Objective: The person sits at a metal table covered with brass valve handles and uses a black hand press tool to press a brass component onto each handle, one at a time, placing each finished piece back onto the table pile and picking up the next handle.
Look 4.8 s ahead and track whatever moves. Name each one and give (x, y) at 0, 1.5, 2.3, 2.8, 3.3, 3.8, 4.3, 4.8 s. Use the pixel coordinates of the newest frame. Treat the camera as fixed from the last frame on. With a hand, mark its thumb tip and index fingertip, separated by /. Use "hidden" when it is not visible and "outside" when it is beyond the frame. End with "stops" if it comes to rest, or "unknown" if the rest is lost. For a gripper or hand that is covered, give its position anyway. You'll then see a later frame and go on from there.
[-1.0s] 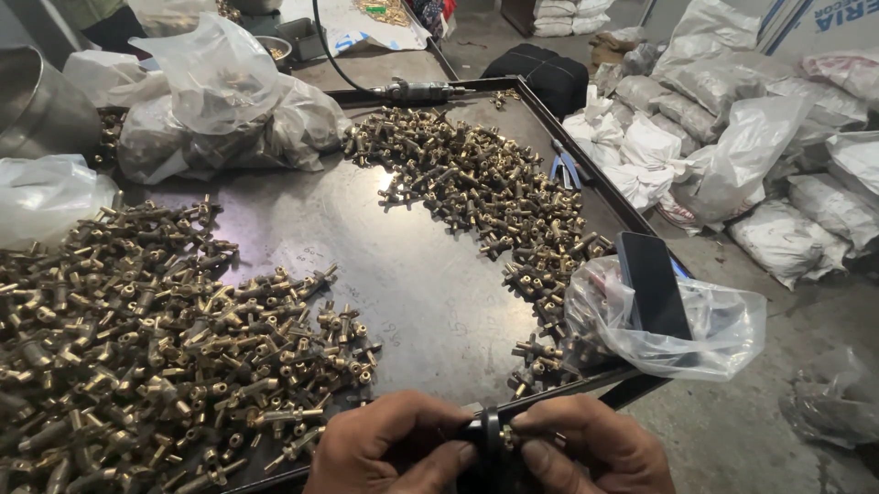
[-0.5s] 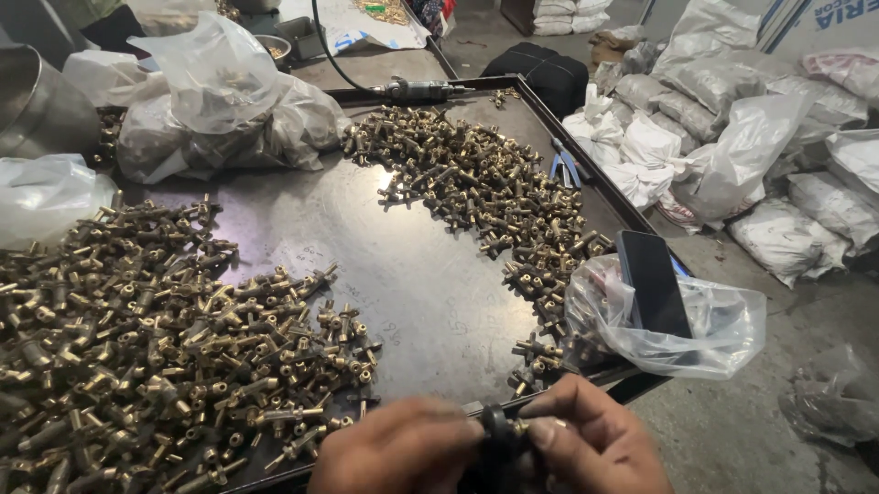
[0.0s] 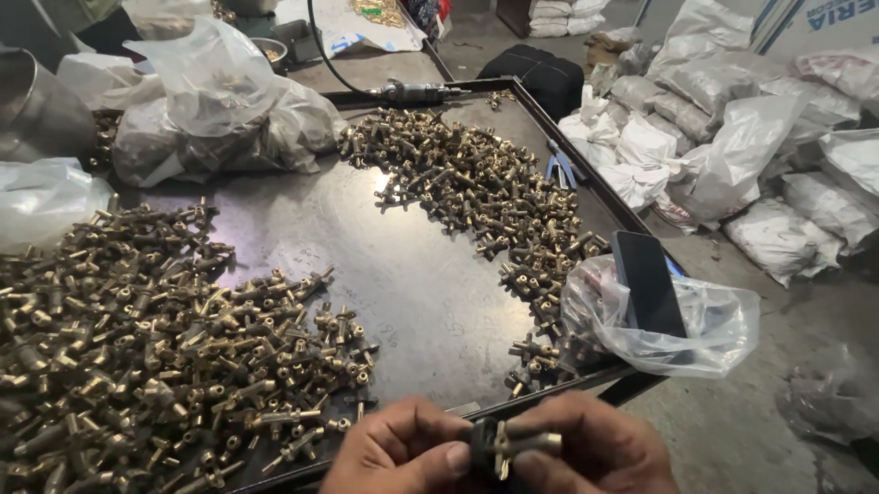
black round hand press tool: (482, 447) (490, 447) (400, 441) (435, 438) (446, 420) (461, 395) (469, 412) (473, 418)
brass valve handle: (519, 445) (516, 437) (395, 330) hidden hidden hidden hidden hidden
brass valve handle: hidden hidden hidden hidden (499, 337) (494, 394) (497, 409) (502, 414)
left hand: (458, 454)/(460, 427) (477, 475)/(471, 453) (377, 457)/(368, 444) (413, 458)/(407, 439) (425, 447)/(419, 426) (442, 415)/(438, 392) (447, 424)/(445, 400) (444, 439)/(448, 419)
right hand: (529, 454)/(521, 430) (521, 439)/(526, 420) (479, 350)/(472, 309) (530, 373)/(533, 349) (503, 354)/(503, 339) (510, 390)/(494, 398) (502, 420)/(487, 406) (506, 402)/(501, 427)

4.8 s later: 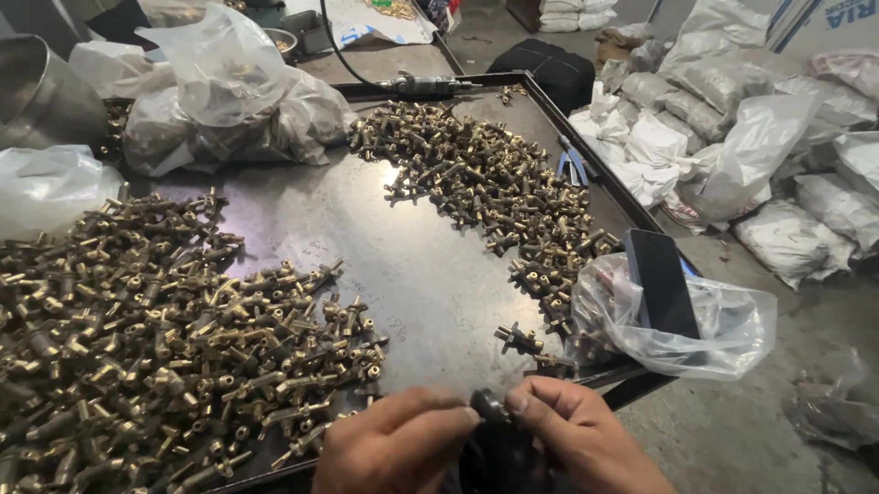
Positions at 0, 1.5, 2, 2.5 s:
black round hand press tool: (488, 412) (464, 380) (484, 400) (488, 408)
brass valve handle: (519, 339) (505, 375) (507, 399) (512, 398)
left hand: (458, 432)/(463, 411) (446, 400)/(442, 379) (462, 416)/(463, 391) (456, 428)/(464, 406)
right hand: (517, 397)/(511, 422) (525, 377)/(512, 362) (513, 398)/(498, 398) (516, 392)/(506, 419)

